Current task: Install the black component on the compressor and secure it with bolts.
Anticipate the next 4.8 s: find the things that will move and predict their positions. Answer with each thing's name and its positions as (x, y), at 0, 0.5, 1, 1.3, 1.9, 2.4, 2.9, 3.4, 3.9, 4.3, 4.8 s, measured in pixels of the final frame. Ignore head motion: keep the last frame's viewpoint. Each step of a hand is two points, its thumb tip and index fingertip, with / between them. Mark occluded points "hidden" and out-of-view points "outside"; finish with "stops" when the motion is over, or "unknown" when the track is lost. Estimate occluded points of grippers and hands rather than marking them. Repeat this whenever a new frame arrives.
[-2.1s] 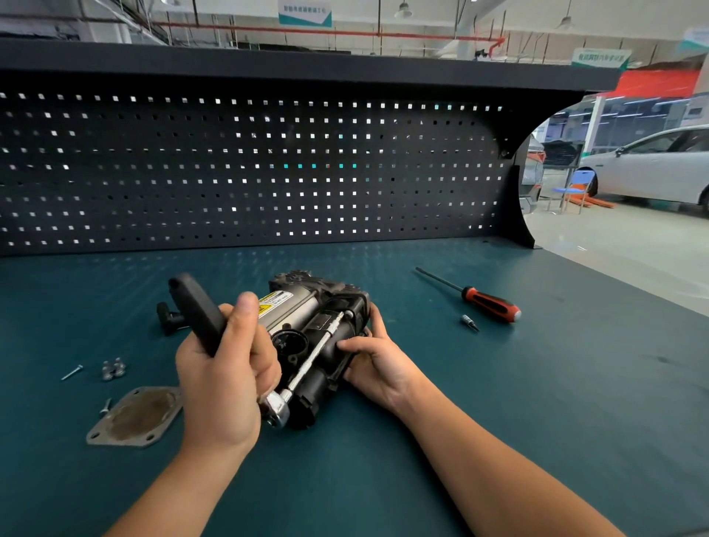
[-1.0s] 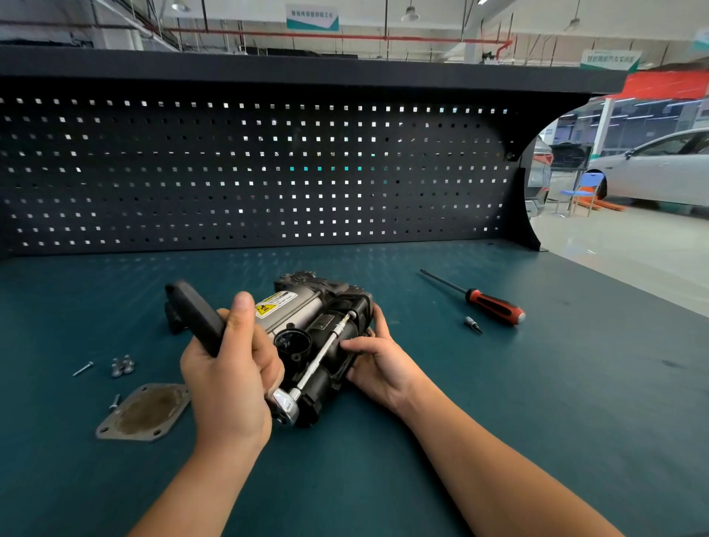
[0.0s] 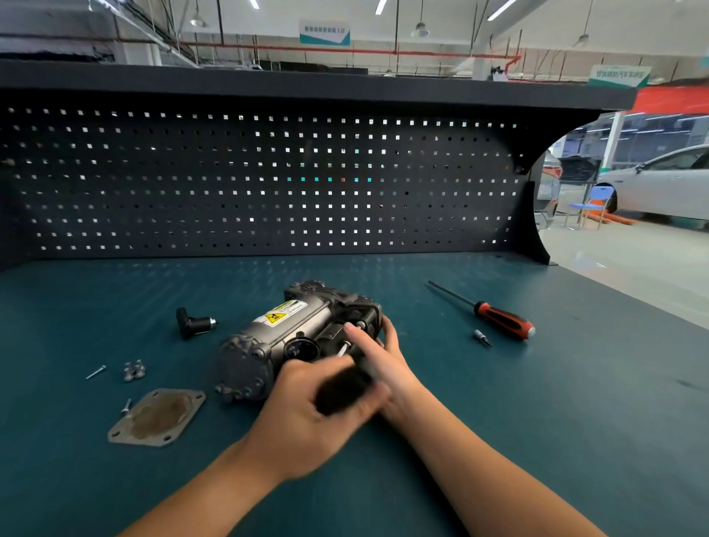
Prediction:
ratchet wrench with black handle and extension bar: (335, 394) (272, 385) (312, 365) (273, 401) (350, 426) (322, 386) (264, 393) (339, 433) (270, 408) (357, 409) (273, 410)
left hand: (384, 383)/(352, 404) (272, 282)/(267, 352) (348, 348)/(332, 382) (242, 305)/(241, 354) (389, 434)/(351, 433) (365, 373)/(348, 397) (237, 306)/(228, 337) (400, 443)/(392, 426) (229, 330)/(226, 360) (386, 405)/(373, 418) (235, 329)/(230, 368)

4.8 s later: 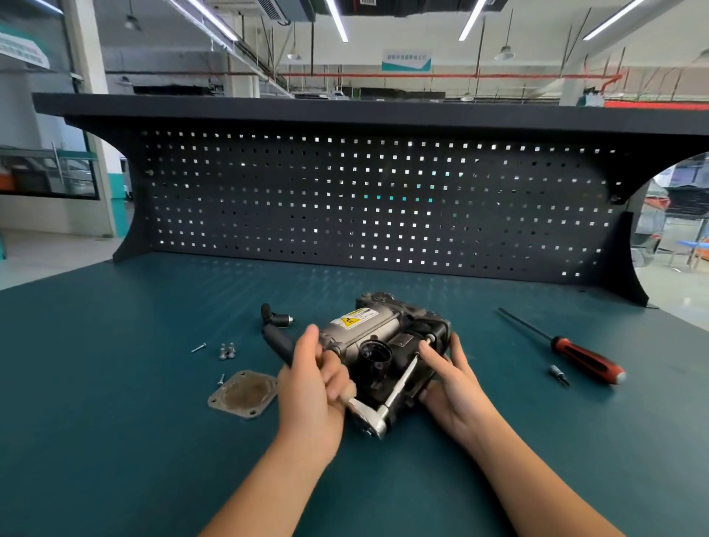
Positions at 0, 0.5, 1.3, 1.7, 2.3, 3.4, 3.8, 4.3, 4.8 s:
ratchet wrench with black handle and extension bar: (349, 403) (445, 427) (356, 391) (430, 430) (352, 389) (383, 353) (401, 391) (443, 417) (375, 383)
left hand: (322, 325)/(317, 358) (473, 429)/(460, 411) (358, 311)/(350, 338) (462, 432)/(459, 416) (340, 304)/(338, 323) (438, 353)/(422, 380) (442, 376)/(426, 401) (462, 418)/(460, 420) (394, 333)/(390, 351)

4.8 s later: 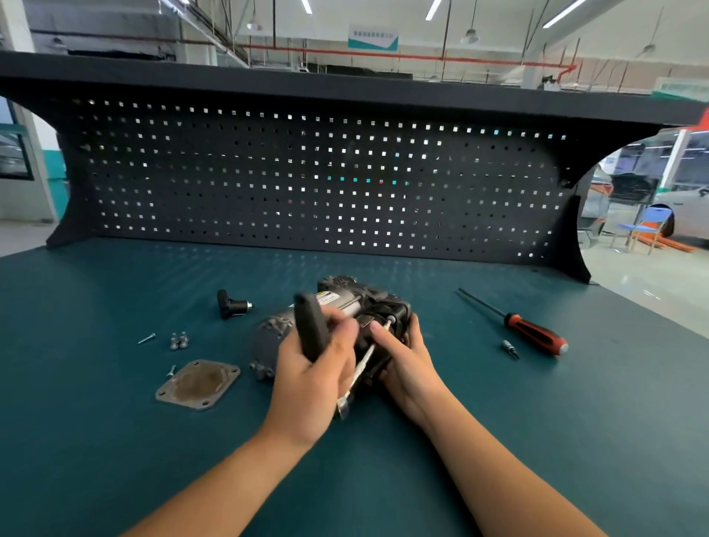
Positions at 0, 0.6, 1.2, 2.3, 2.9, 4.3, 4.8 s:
ratchet wrench with black handle and extension bar: (327, 365) (374, 427) (353, 350) (349, 380) (337, 355) (314, 335) (385, 393)
left hand: (347, 314)/(342, 333) (407, 437)/(426, 426) (397, 369)/(406, 364) (378, 377)/(378, 367) (380, 364)/(374, 350) (342, 316)/(348, 312) (388, 389)/(421, 370)
right hand: (362, 332)/(387, 306) (365, 327)/(395, 304) (366, 328)/(389, 305) (363, 329)/(391, 304) (367, 330)/(390, 302) (365, 325)/(387, 308) (380, 339)/(374, 346)

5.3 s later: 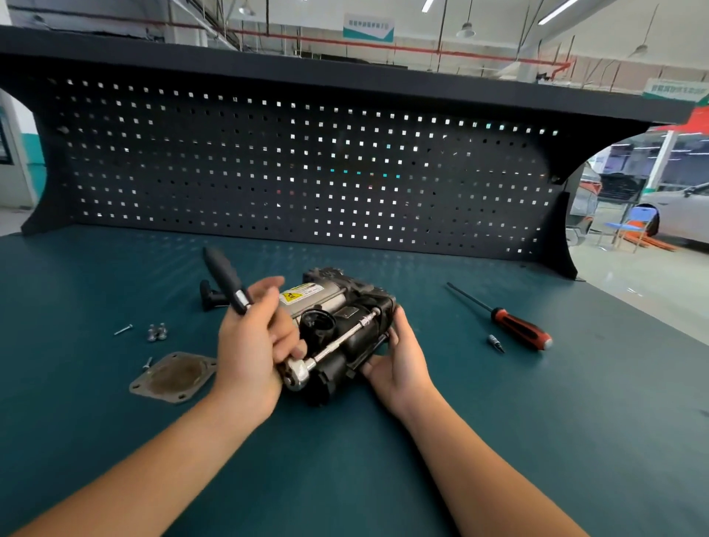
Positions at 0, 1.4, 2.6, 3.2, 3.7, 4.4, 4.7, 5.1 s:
ratchet wrench with black handle and extension bar: (277, 349) (280, 337) (281, 342) (354, 340) (161, 398) (175, 451) stops
left hand: (279, 287)/(289, 281) (290, 284)/(300, 268) (287, 288)/(295, 281) (376, 342)/(387, 347) (205, 330)/(217, 328) (229, 361)/(226, 319) (276, 310)/(288, 284) (287, 320)/(288, 292)
right hand: (385, 306)/(371, 303) (382, 306)/(374, 300) (371, 310)/(374, 296) (370, 308)/(366, 301) (382, 305)/(394, 299) (283, 339)/(320, 275) (293, 325)/(305, 306) (296, 326)/(306, 303)

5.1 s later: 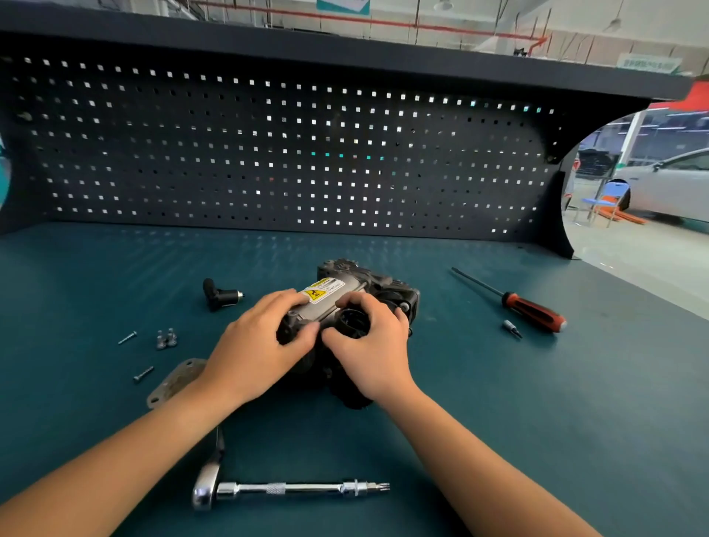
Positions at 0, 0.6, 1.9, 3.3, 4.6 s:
ratchet wrench with black handle and extension bar: (215, 467) (211, 464) (339, 345) (349, 360) (318, 343)
left hand: (312, 319)/(309, 290) (246, 406)/(181, 429) (313, 246)/(313, 282) (311, 261)/(311, 304) (295, 253)/(286, 292)
right hand: (323, 325)/(332, 301) (417, 286)/(420, 280) (392, 299)/(411, 341) (389, 313)/(410, 336) (415, 298)/(401, 283)

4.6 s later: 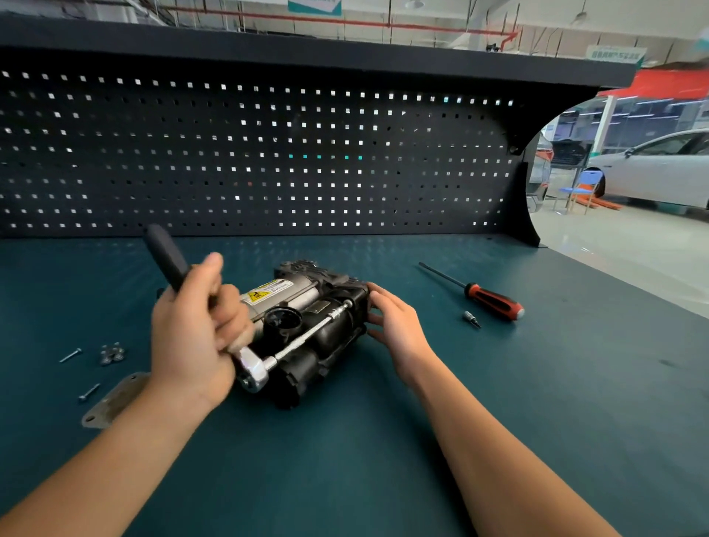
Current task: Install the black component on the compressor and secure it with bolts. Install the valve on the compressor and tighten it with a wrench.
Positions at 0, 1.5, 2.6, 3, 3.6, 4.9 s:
ratchet wrench with black handle and extension bar: (238, 349) (203, 342) (234, 354) (147, 344) outside outside
left hand: (222, 257)/(208, 299) (261, 283)/(223, 323) (302, 308)/(248, 341) (163, 232)/(125, 280) outside (184, 307)/(184, 292)
right hand: (368, 295)/(355, 282) (362, 289)/(343, 289) (340, 300)/(346, 295) (336, 295)/(345, 291) (225, 366)/(260, 285) (265, 361)/(289, 289)

